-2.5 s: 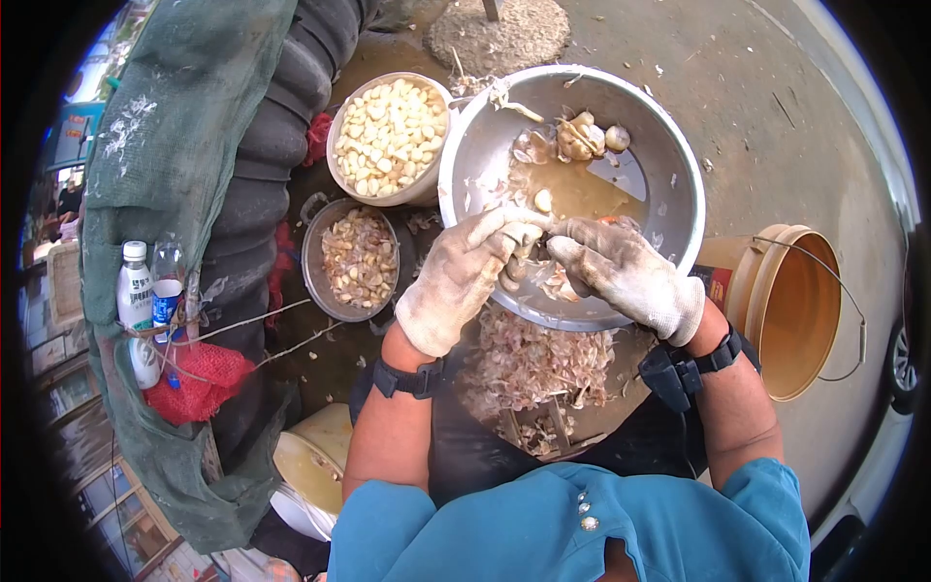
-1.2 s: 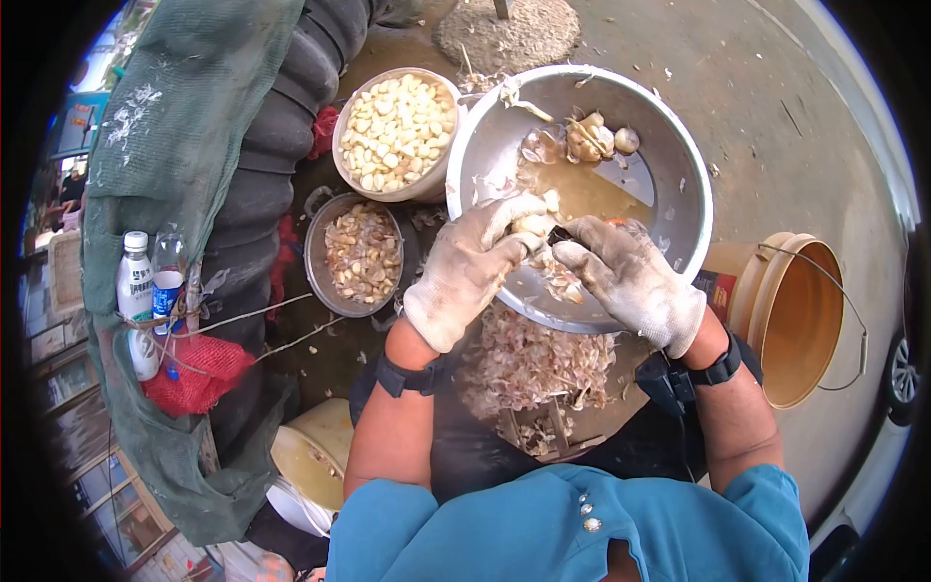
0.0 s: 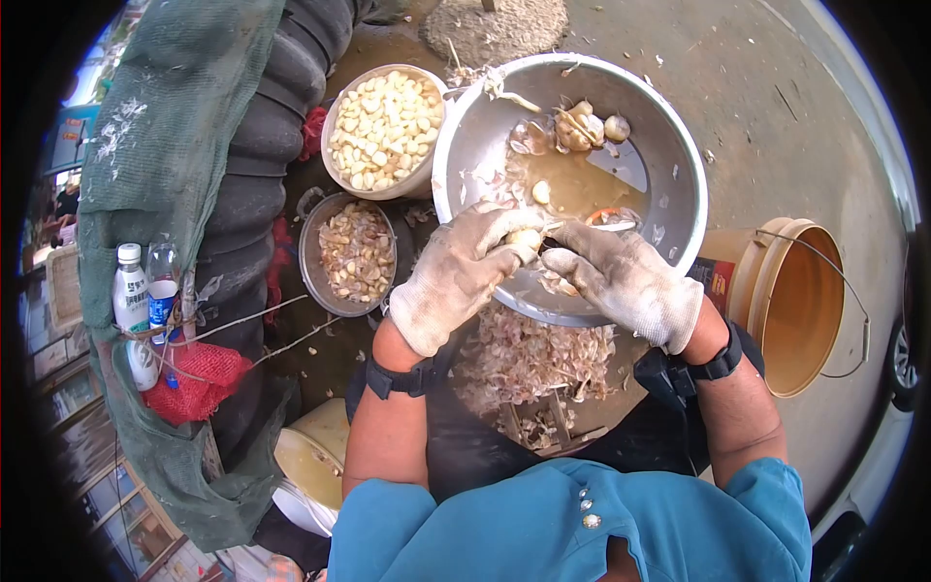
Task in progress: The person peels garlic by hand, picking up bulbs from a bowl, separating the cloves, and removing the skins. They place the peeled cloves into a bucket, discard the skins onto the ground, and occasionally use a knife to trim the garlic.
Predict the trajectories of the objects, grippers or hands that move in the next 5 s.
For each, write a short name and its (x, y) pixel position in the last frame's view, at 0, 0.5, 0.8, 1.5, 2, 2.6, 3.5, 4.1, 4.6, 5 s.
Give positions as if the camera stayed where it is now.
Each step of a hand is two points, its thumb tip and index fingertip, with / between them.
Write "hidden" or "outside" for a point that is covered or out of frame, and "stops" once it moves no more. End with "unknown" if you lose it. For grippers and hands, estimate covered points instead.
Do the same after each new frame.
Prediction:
small dark knife: (547, 244) (532, 247) (565, 205) (535, 249) (569, 197) (590, 190) (810, 274) (545, 183) (523, 180) (527, 196)
garlic clove: (524, 239) (527, 217) (534, 216) (534, 213) (548, 227) (556, 219) (785, 295) hidden hidden hidden
garlic clove: (541, 192) (541, 192) (541, 192) (541, 192) (541, 192) (541, 192) (541, 192) (541, 190) (518, 194) (515, 204)
left hand: (512, 252)/(529, 232) (486, 233)/(511, 208) (509, 225)/(524, 204) (494, 210)/(522, 205) (552, 242)/(560, 223) (517, 218)/(525, 218) (445, 260)/(446, 247) (437, 257)/(440, 245) (436, 241)/(438, 222) (509, 261)/(521, 235)
right hand: (562, 261)/(552, 238) (553, 259)/(549, 241) (556, 227)/(560, 224) (529, 277)/(521, 248) (554, 212)/(556, 229) (577, 195)/(564, 216) (802, 270)/(817, 264) (536, 199)/(551, 183) (507, 200)/(526, 200) (532, 236)/(533, 266)

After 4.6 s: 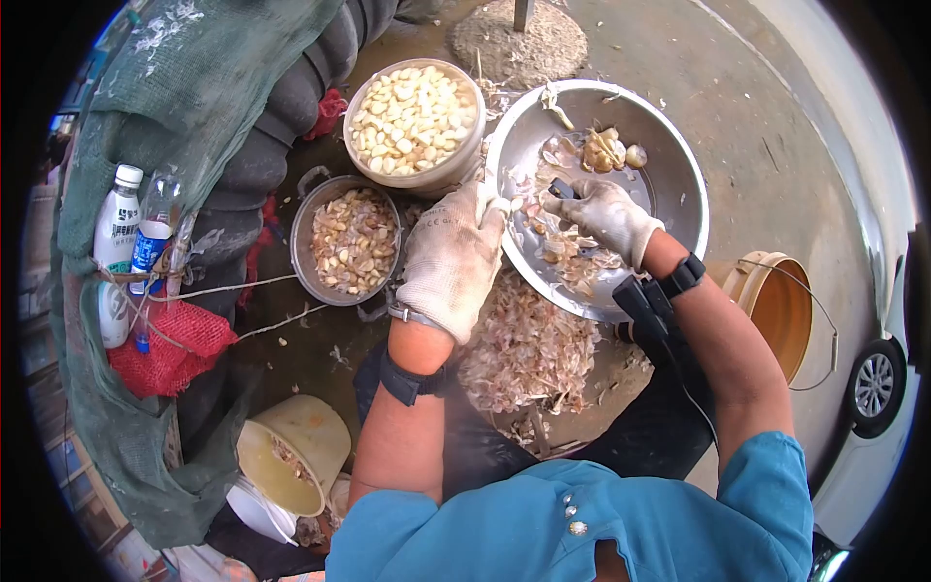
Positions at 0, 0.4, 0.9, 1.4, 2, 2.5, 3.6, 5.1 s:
small dark knife: (561, 189) (573, 201) (593, 221) (593, 234) (610, 226) (591, 225) (624, 203) (625, 203)
garlic clove: (550, 202) (557, 208) (568, 219) (573, 228) (581, 228) (580, 210) (597, 220) (601, 212)
left hand: (492, 226)/(495, 209) (574, 249)/(578, 230) (576, 223)/(580, 213) (581, 221)/(580, 213) (581, 214)/(594, 214) (587, 209)/(595, 218) (588, 229)/(589, 225) (593, 217)/(599, 221)
right hand: (548, 204)/(558, 208) (591, 231)/(584, 260) (612, 230)/(587, 240) (620, 245)/(590, 235) (626, 244)/(592, 220) (610, 232)/(585, 231) (613, 219)/(608, 216) (611, 213)/(604, 214)

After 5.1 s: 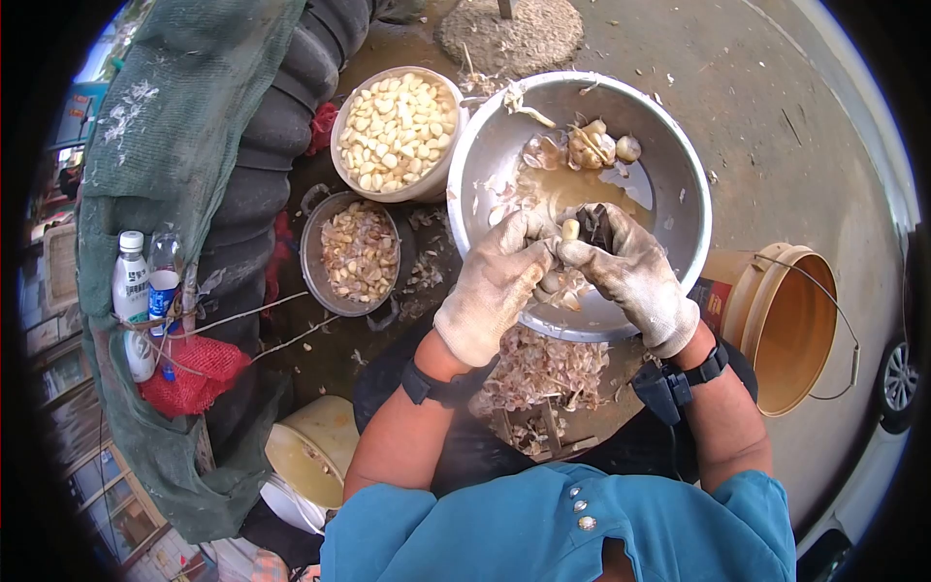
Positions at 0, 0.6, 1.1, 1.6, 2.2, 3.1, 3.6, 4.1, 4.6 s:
small dark knife: (589, 223) (597, 218) (573, 238) (583, 231) (601, 222) (721, 197) (781, 301) (609, 265) (611, 267)
garlic clove: (570, 230) (575, 232) (556, 240) (558, 240) (575, 243) (685, 208) hidden hidden hidden
left hand: (550, 243)/(562, 243) (542, 239)/(551, 238) (547, 236)/(555, 238) (530, 235)/(548, 236) (544, 253)/(558, 259) (564, 252)/(576, 249) (545, 256)/(542, 259) (516, 235)/(521, 248) (511, 237)/(513, 241)
right hand: (567, 239)/(569, 235) (587, 231)/(583, 252) (561, 261)/(557, 231) (564, 248)/(554, 252) (583, 230)/(575, 251) (699, 189)/(678, 204) (767, 301)/(775, 301) (615, 282)/(627, 269) (630, 276)/(628, 269)

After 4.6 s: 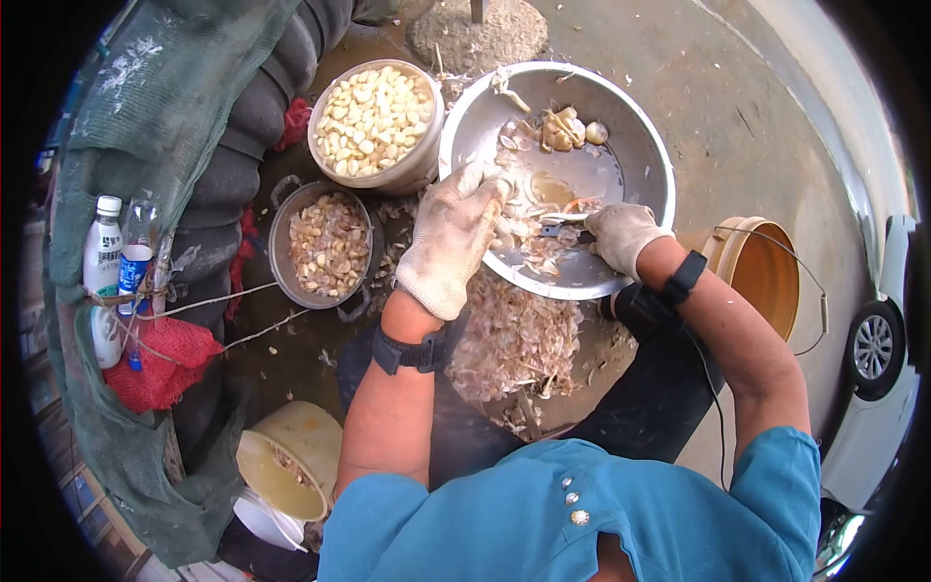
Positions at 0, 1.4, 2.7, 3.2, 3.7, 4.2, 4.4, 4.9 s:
small dark knife: (585, 237) (627, 257) (560, 495) (557, 503) (563, 468) (566, 462) (566, 460) (558, 465)
small garlic clove: hidden hidden (544, 448) (539, 460) (531, 452) (538, 417) (539, 422) (538, 428)
left hand: (506, 188)/(504, 197) (539, 249)/(549, 241) (530, 519)/(548, 474) (528, 508)/(551, 488) (518, 514)/(557, 472) (538, 462)/(557, 450) (527, 453)/(542, 466) (527, 453)/(546, 454)
right hand: (604, 243)/(600, 238) (614, 276)/(590, 274) (581, 520)/(562, 483) (584, 524)/(556, 487) (583, 487)/(569, 468) (584, 483)/(573, 455) (576, 483)/(574, 451) (577, 481)/(563, 456)

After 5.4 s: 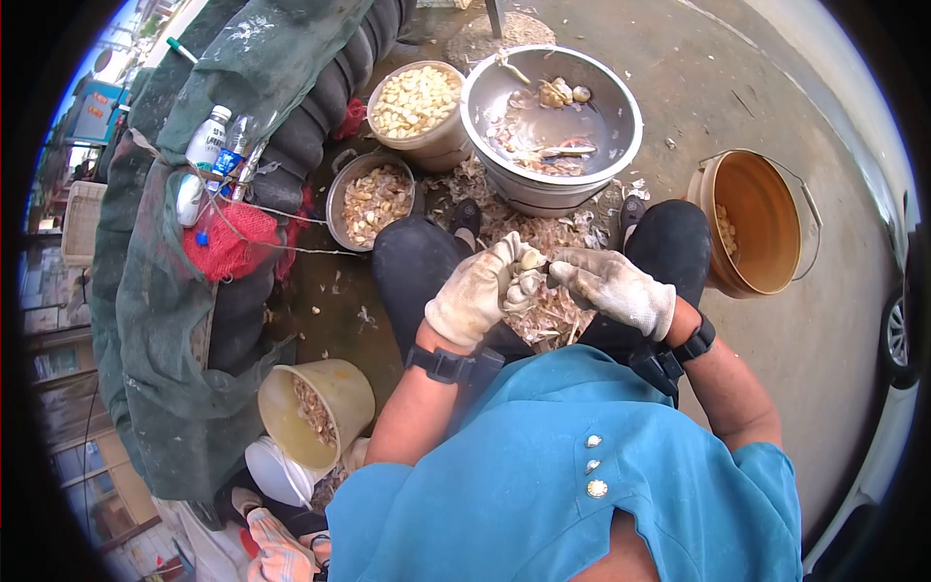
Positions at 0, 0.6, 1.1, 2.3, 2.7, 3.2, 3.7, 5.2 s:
small dark knife: (548, 268) (539, 269) (541, 281) hidden (571, 250) (576, 240) (580, 252) (664, 149)
small garlic clove: (532, 259) (533, 257) (531, 276) (531, 281) (537, 263) (554, 270) (551, 284) hidden
left hand: (515, 243)/(529, 254) (511, 255)/(532, 264) (525, 276)/(531, 286) (519, 260)/(539, 269) (533, 274)/(545, 266) (549, 290)/(552, 286) (531, 258)/(542, 267) (525, 232)/(543, 222)
right hand: (566, 276)/(557, 272) (551, 281)/(545, 272) (559, 283)/(552, 276) (552, 302)/(539, 291) (551, 267)/(569, 262) (561, 254)/(558, 264) (560, 266)/(557, 287) (655, 151)/(664, 155)

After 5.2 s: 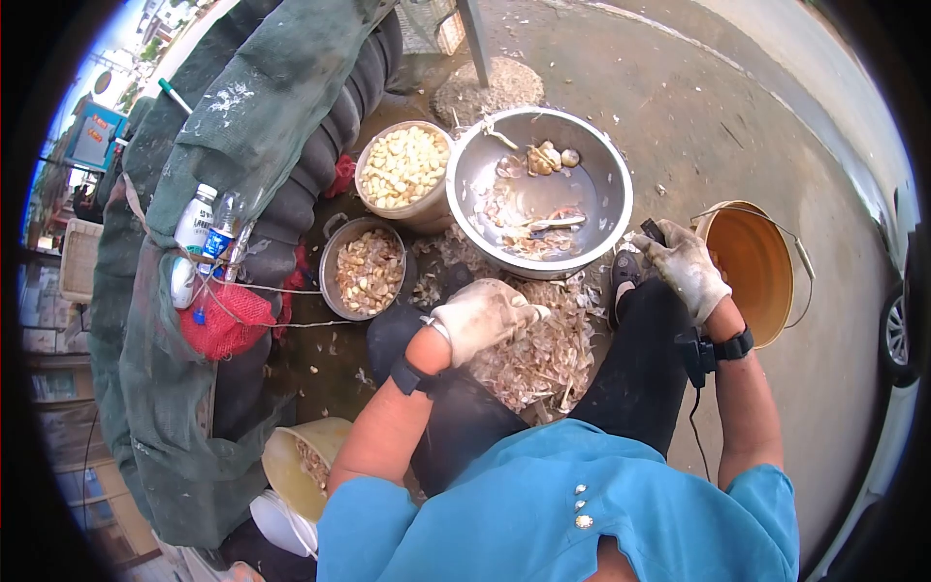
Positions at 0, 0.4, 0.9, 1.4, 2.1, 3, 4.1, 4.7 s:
small dark knife: (653, 231) (591, 165) (578, 160) (566, 156) (535, 171) (541, 168) hidden (515, 197)
small garlic bulb: (570, 157) (570, 157) (562, 150) (565, 168) (513, 181) (521, 184) (510, 184) (498, 197)
left hand: (513, 326)/(530, 314) (500, 223)/(512, 218) (502, 198)/(512, 195) (500, 201)/(508, 198) (507, 187)/(515, 179) (501, 188)/(518, 181) (372, 196)/(366, 187) (495, 208)/(497, 194)
right hand: (644, 237)/(654, 236) (591, 177)/(595, 166) (560, 149)/(567, 154) (570, 166)/(576, 158) (519, 190)/(525, 184) (523, 177)/(523, 186) (524, 166)/(514, 196) (504, 205)/(515, 216)

